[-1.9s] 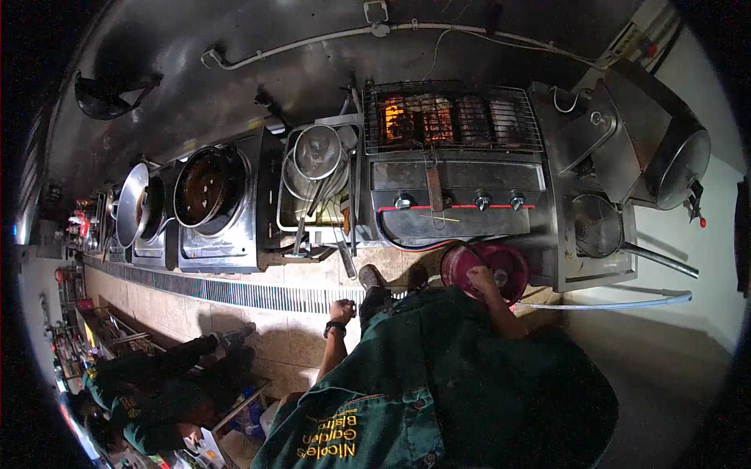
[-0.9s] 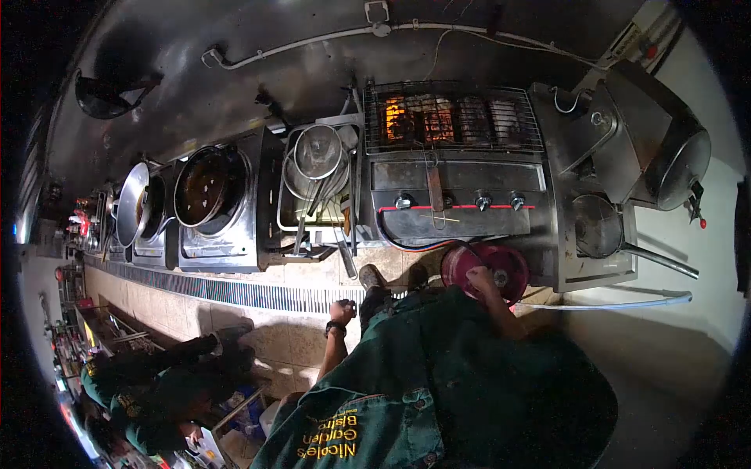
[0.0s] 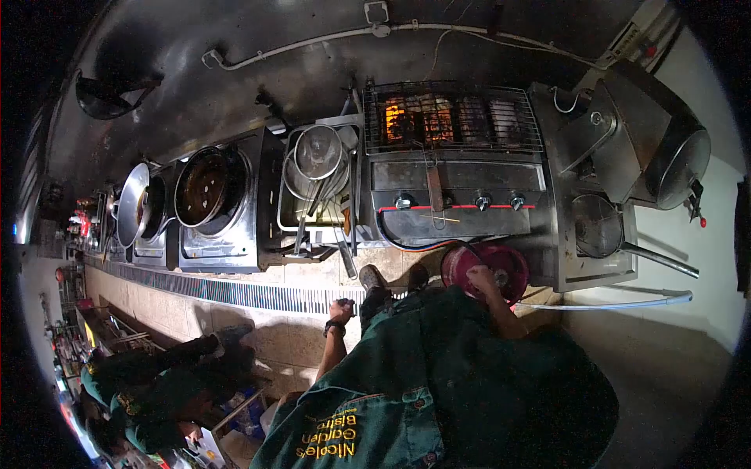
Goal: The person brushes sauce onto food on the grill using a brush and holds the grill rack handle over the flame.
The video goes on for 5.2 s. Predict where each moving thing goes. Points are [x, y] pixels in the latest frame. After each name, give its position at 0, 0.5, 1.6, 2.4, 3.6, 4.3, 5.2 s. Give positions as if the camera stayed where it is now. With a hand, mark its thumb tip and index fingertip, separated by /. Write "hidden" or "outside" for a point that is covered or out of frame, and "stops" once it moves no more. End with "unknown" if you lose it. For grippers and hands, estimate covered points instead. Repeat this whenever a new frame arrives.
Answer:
right hand: [467, 273]/[469, 274] [474, 251]/[477, 257] [432, 191]/[442, 188] [431, 191]/[436, 200] stops

